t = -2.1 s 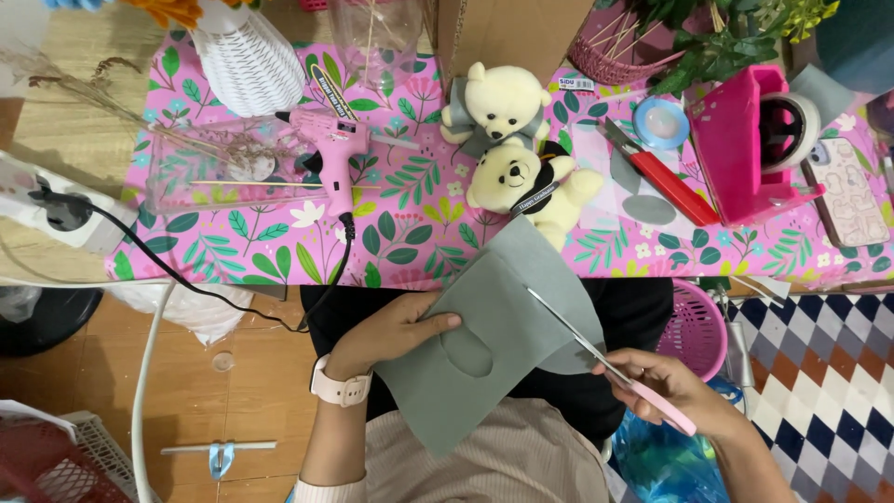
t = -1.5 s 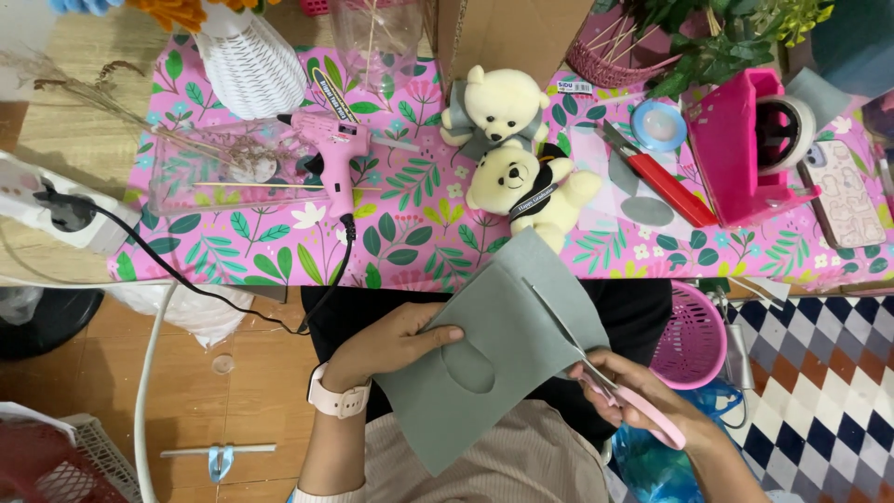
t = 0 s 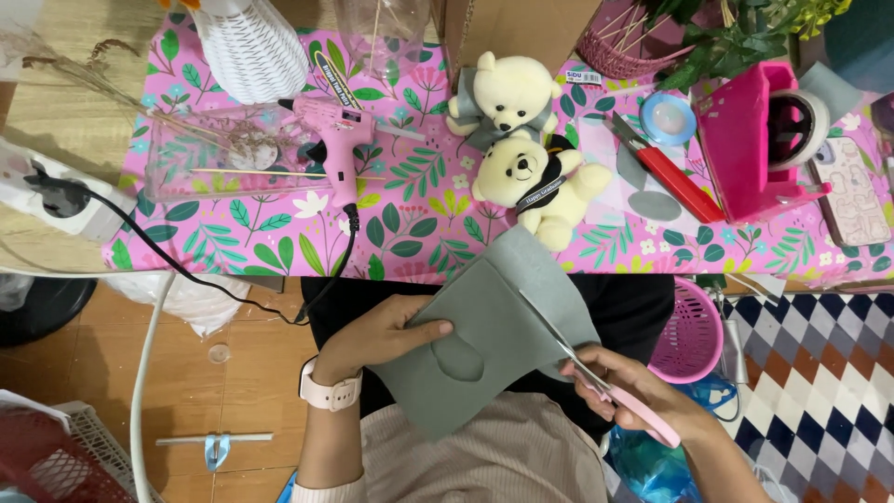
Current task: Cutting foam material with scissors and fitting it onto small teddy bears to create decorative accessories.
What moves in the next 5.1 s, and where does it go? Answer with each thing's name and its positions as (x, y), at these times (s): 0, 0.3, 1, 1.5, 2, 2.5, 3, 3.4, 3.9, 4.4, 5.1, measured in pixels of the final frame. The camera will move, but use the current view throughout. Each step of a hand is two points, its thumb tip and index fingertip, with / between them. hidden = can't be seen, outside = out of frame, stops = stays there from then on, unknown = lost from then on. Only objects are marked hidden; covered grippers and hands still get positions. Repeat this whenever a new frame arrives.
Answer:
pink-handled scissors: (590, 374) (582, 376) (576, 375) (574, 385) (572, 391) (571, 387) (569, 384) (557, 376) (554, 381) (550, 379) (546, 377)
gray foam sheet with oval cutout: (478, 338) (481, 341) (492, 343) (501, 337) (513, 349) (514, 353) (514, 354) (510, 360) (512, 376) stops
left hand: (449, 324)/(457, 329) (460, 325)/(478, 311) (465, 318)/(473, 327) (478, 324)/(465, 334) (497, 329)/(461, 347) (500, 332)/(467, 351) (503, 329)/(458, 343) (504, 333)/(467, 350) (511, 346)/(466, 352) (516, 350)/(487, 356) (515, 353)/(484, 358)
right hand: (619, 413)/(560, 374) (609, 418)/(557, 375) (603, 415)/(558, 380) (588, 425)/(559, 382) (590, 425)/(546, 378) (581, 431)/(552, 376) (572, 430)/(557, 372) (564, 424)/(543, 368) (569, 423)/(533, 366) (573, 421)/(526, 362) (552, 418)/(532, 364)

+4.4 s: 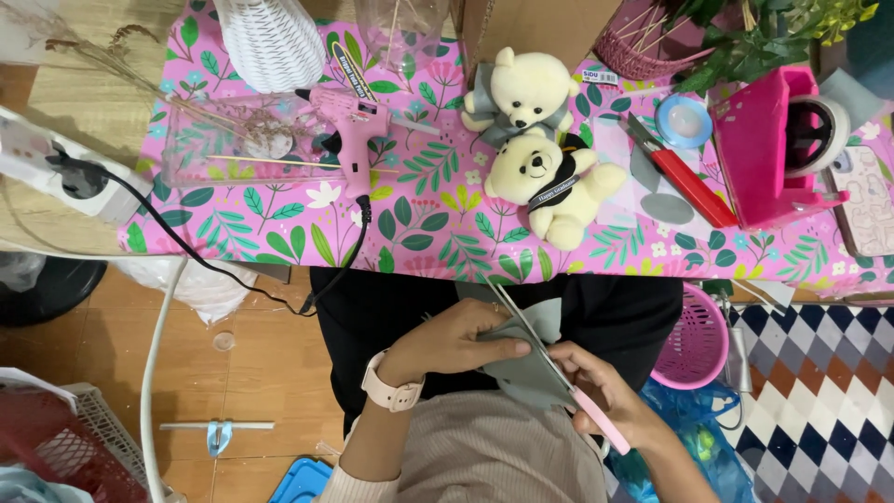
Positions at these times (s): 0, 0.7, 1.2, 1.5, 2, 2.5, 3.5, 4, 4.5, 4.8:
pink-handled scissors: (563, 377) (555, 375) (636, 231) (627, 213) (636, 221) stops
gray foam sheet with oval cutout: (524, 369) (522, 368) (506, 337) (499, 305) (575, 301) (625, 278) (585, 281) (732, 294) outside (873, 77)
gray rectangular foam piece: hidden hidden hidden hidden hidden (617, 163) (540, 187) (562, 160) (550, 187) (537, 199)
left hand: (528, 347)/(498, 352) (527, 351)/(495, 355) (463, 288)/(481, 293) (424, 251)/(448, 235) (516, 222)/(546, 207) (566, 175)/(570, 172) (478, 131)/(528, 171) (497, 104)/(547, 104) (473, 136)/(518, 135) (459, 167)/(500, 166)
right hand: (583, 420)/(535, 360) (560, 417)/(541, 363) (645, 268)/(669, 242) (646, 249)/(640, 226) (657, 340)/(642, 322) (710, 273)/(725, 230) (714, 309)/(697, 316) outside outside (892, 136)/(893, 125)

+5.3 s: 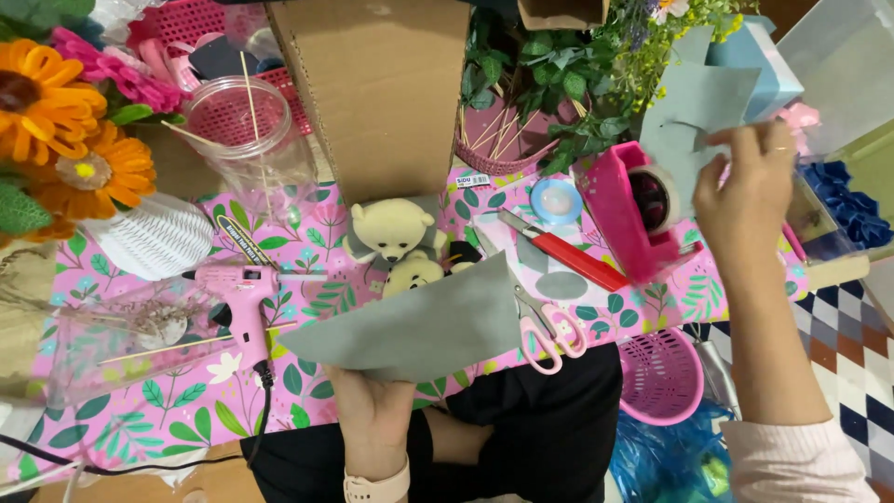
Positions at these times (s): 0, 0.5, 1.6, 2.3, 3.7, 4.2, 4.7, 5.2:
gray rectangular foam piece: (416, 328) (373, 342) (390, 394) (434, 454) (527, 465) (513, 458) (505, 464) (502, 465)
small gray foam petal piece: (531, 253) (531, 253) (535, 243) (521, 499) hidden hidden hidden hidden
red utility knife: (566, 251) (572, 213) (574, 241) stops
left hand: (327, 324)/(363, 314) (292, 347)/(325, 341) (282, 391)/(332, 358) (351, 415)/(406, 396) (474, 479)/(483, 467) (478, 471)/(479, 446) (458, 466)/(479, 445) (467, 472)/(480, 468)
right hand: (713, 168)/(701, 151) (576, 254)/(562, 248) (539, 257)/(551, 229) (540, 498)/(538, 502) (550, 471)/(534, 409) (539, 453)/(539, 414) (534, 453)/(528, 419) (526, 455)/(526, 427)

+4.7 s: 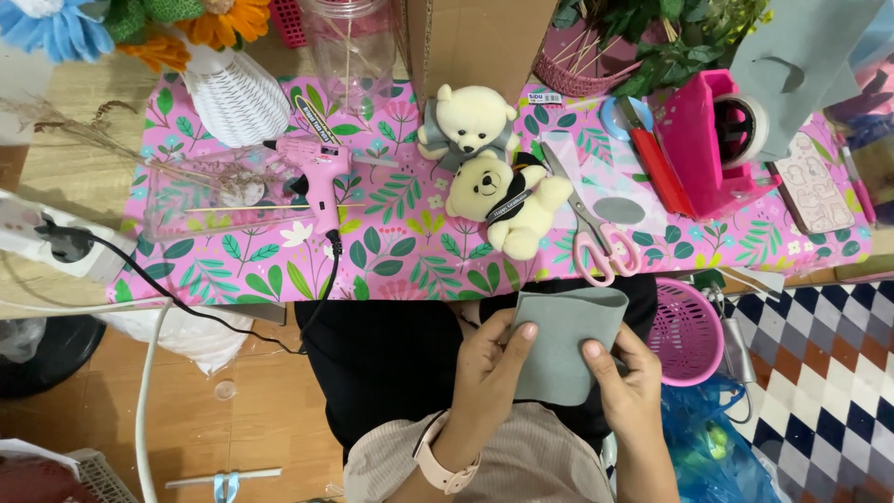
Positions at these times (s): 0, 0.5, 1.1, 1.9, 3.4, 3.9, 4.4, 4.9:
gray rectangular foam piece: (564, 344) (561, 345) (533, 349) (506, 342) (517, 324) (489, 271) (502, 299) (492, 321)
small gray foam petal piece: hidden hidden (610, 338) (591, 336) (612, 313) (627, 257) (519, 268) (503, 281)
left hand: (531, 327)/(546, 319) (539, 333)/(545, 339) (517, 318)/(489, 354) (492, 316)/(469, 347) (474, 321)/(484, 309) (451, 255)/(456, 264) (471, 274)/(494, 255) (475, 292)/(482, 262)
right hand: (589, 343)/(583, 318) (581, 344)/(580, 324) (567, 327)/(579, 336) (546, 337)/(545, 320) (564, 315)/(562, 309) (627, 238)/(589, 229) (536, 274)/(538, 250) (522, 281)/(525, 256)

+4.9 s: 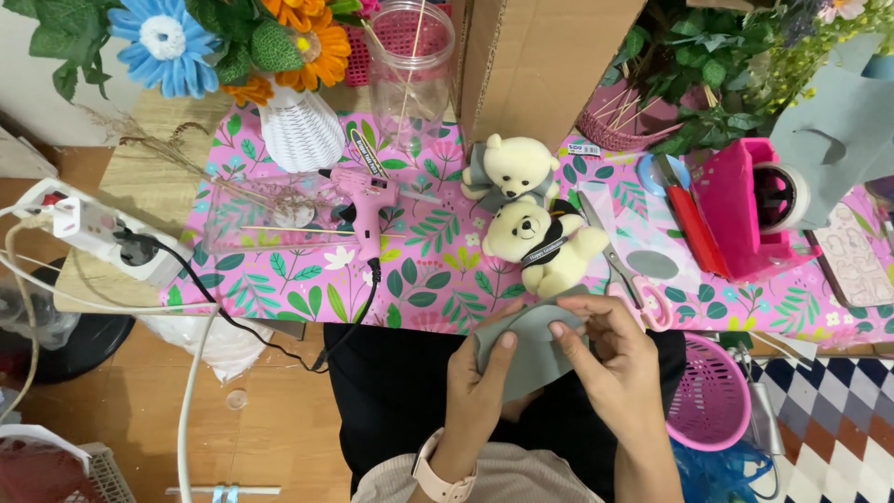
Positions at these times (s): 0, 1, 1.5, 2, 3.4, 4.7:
gray rectangular foam piece: (524, 366) (516, 374) (516, 369) (525, 371) (528, 356) (493, 347)
left hand: (510, 336)/(518, 306) (503, 340)/(513, 325) (490, 339)/(501, 335) (500, 340)/(514, 339) (487, 340)/(502, 335) (462, 343)/(484, 321)
right hand: (557, 329)/(561, 304) (546, 331)/(553, 314) (542, 339)/(540, 323) (550, 338)/(547, 313) (547, 370)/(543, 362) (534, 368)/(509, 356)

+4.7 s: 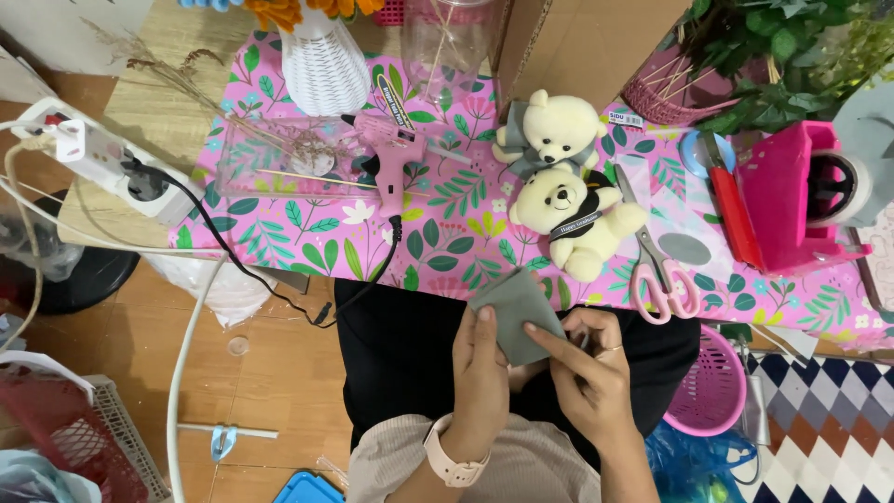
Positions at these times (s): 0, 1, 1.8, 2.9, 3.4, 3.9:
gray rectangular foam piece: (517, 316) (488, 361) (523, 373) (540, 379) (540, 378) (531, 374)
left hand: (486, 309)/(508, 288) (456, 336)/(468, 330) (502, 353)/(518, 341) (545, 343)/(540, 356) (538, 340)/(542, 350) (548, 343)/(541, 350)
right hand: (557, 340)/(534, 326) (501, 329)/(499, 325) (543, 357)/(539, 359) (570, 347)/(567, 364) (553, 358)/(564, 368) (537, 362)/(548, 381)

